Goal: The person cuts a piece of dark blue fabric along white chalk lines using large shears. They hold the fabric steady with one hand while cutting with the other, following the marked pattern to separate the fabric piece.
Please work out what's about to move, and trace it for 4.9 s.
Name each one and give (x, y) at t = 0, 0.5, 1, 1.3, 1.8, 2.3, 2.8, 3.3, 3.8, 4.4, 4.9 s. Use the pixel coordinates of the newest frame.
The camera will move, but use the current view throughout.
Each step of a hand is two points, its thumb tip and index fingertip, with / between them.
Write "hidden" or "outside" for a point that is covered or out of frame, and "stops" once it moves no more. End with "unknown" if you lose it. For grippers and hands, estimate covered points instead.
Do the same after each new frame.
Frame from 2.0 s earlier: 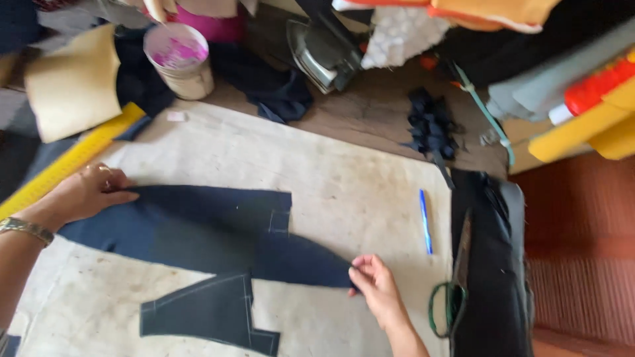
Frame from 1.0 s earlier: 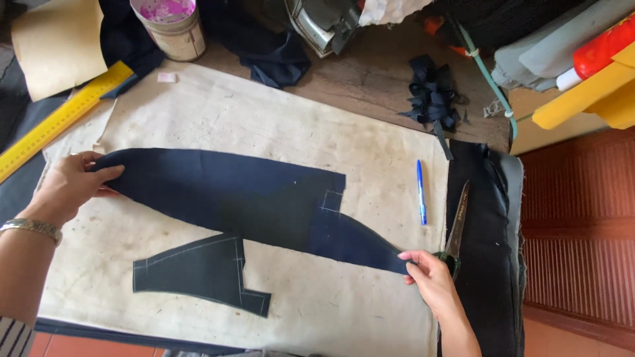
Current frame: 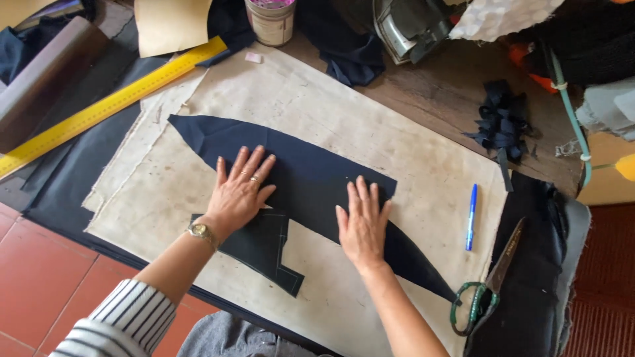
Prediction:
left hand: (274, 188)/(274, 157) (208, 165)/(201, 137) (205, 161)/(199, 135) (204, 163)/(198, 136) (255, 179)/(255, 151) (343, 214)/(348, 191) (342, 214)/(347, 191) (342, 213)/(347, 191) (343, 213)/(349, 191) (187, 214)/(188, 204) (190, 235)/(191, 212)
right hand: (339, 207)/(349, 185) (395, 222)/(411, 206) (398, 221)/(409, 208) (404, 219)/(412, 208) (355, 178)/(355, 175) (353, 176)/(355, 176) (355, 175)/(356, 175) (357, 176)/(358, 174) (437, 194)/(438, 182) (318, 285)/(318, 269) (298, 289)/(294, 273)

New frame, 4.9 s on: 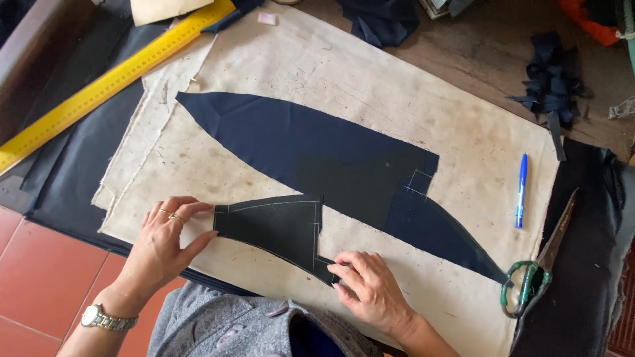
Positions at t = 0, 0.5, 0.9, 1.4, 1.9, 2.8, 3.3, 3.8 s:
small dark chalk-marked fabric piece: (281, 228) (282, 226) (284, 229) (236, 189) (230, 183) stops
large green-handled shears: (541, 263) (541, 263) (544, 263) (552, 265) (512, 250) (362, 234) (354, 230) (351, 232)
left hand: (213, 233)/(210, 207) (225, 223)/(211, 202) (224, 215)/(218, 211) (200, 184)/(194, 164) (251, 225)/(255, 209) (250, 221)/(252, 201) (248, 220)/(250, 208) (245, 219)/(247, 208)
right hand: (337, 285)/(331, 269) (333, 288)/(332, 269) (518, 274)/(543, 261) (526, 295)/(566, 278) (464, 245)/(466, 233) (365, 242)/(360, 259) (354, 227)/(352, 253) (355, 238)/(355, 229)

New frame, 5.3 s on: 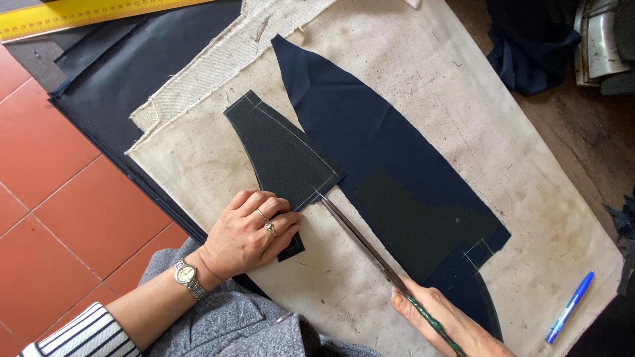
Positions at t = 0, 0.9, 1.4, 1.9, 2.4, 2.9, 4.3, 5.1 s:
large green-handled shears: (391, 276) (393, 277) (393, 277) (392, 278) (389, 278) (390, 279) (402, 291) hidden
left hand: (298, 226)/(299, 216) (300, 225)/(307, 206) (302, 224)/(309, 206) (301, 224)/(309, 205) (299, 224)/(307, 205) (300, 223)/(306, 206) (314, 203)/(306, 198) (424, 176)/(421, 176)
right hand: (402, 300)/(401, 276) (425, 345)/(392, 296) (399, 286)/(372, 260) (407, 327)/(384, 295) (416, 333)/(381, 298) (417, 335)/(384, 297) outside/(391, 300) unknown

